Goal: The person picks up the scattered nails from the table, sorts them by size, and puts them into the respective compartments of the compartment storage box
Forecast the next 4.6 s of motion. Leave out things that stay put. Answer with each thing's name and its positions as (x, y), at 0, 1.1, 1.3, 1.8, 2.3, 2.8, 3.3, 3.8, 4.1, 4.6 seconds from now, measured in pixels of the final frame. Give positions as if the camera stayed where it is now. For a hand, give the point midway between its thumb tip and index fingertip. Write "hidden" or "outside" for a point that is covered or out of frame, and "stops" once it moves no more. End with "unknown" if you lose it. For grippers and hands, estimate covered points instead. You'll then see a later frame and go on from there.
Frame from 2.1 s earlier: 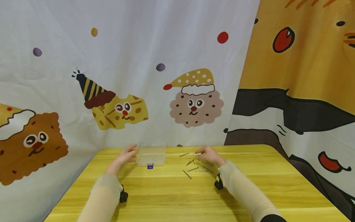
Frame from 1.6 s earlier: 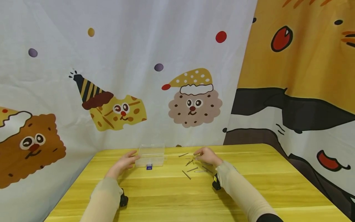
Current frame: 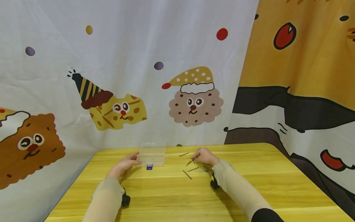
long metal nail: (190, 162) (190, 162) (190, 160) (189, 156) (186, 151) (181, 150) (173, 149) (165, 151) (161, 153) (161, 156)
right hand: (193, 161) (195, 161) (195, 160) (196, 155) (193, 151) (185, 150) (178, 149) (170, 151) (167, 153) (164, 156)

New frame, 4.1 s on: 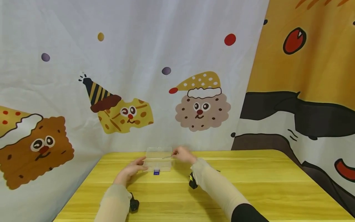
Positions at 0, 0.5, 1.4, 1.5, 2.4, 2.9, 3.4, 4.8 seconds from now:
right hand: (172, 157) (170, 160) (182, 153) (184, 153) (210, 161) (220, 167) (220, 170) (218, 167)

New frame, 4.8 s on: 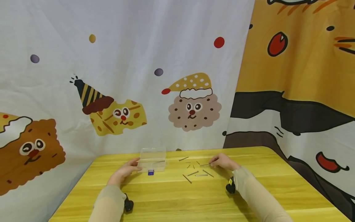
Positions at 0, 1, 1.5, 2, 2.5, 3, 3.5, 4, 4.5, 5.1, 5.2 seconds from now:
long metal nail: (205, 165) (187, 153) (175, 152) (166, 154) (161, 157) (159, 161) stops
right hand: (211, 165) (193, 153) (181, 152) (172, 153) (166, 156) (164, 160) (162, 161) (170, 155) (184, 153) (204, 162) (205, 164)

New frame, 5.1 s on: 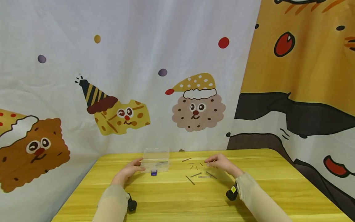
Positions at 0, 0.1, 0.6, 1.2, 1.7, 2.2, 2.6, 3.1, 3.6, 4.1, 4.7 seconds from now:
long silver nail: (204, 177) (204, 177) (204, 177) (204, 177) (204, 177) (204, 176) (204, 176) (204, 176) (203, 172) (200, 162) (191, 154)
right hand: (207, 164) (209, 165) (211, 174) (210, 177) (210, 177) (211, 178) (210, 177) (210, 176) (210, 172) (206, 161) (197, 153)

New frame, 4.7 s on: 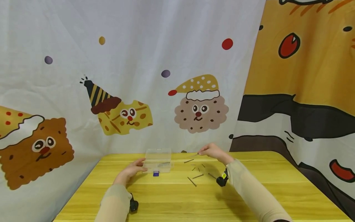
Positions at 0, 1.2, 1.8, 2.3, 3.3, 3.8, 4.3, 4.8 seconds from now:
long silver nail: (193, 155) (173, 156) (166, 161) (164, 163) stops
right hand: (200, 154) (178, 155) (170, 159) (169, 162) (192, 155) (204, 163) (204, 172) (204, 175)

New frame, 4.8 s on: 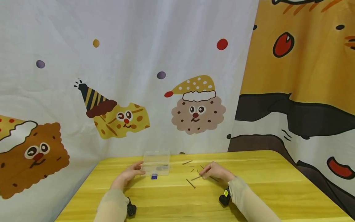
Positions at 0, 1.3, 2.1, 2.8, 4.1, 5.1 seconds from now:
long metal nail: (196, 178) (198, 171) (192, 156) (177, 157) (164, 164) (163, 166)
right hand: (202, 177) (205, 170) (198, 155) (184, 156) (167, 162) (169, 161)

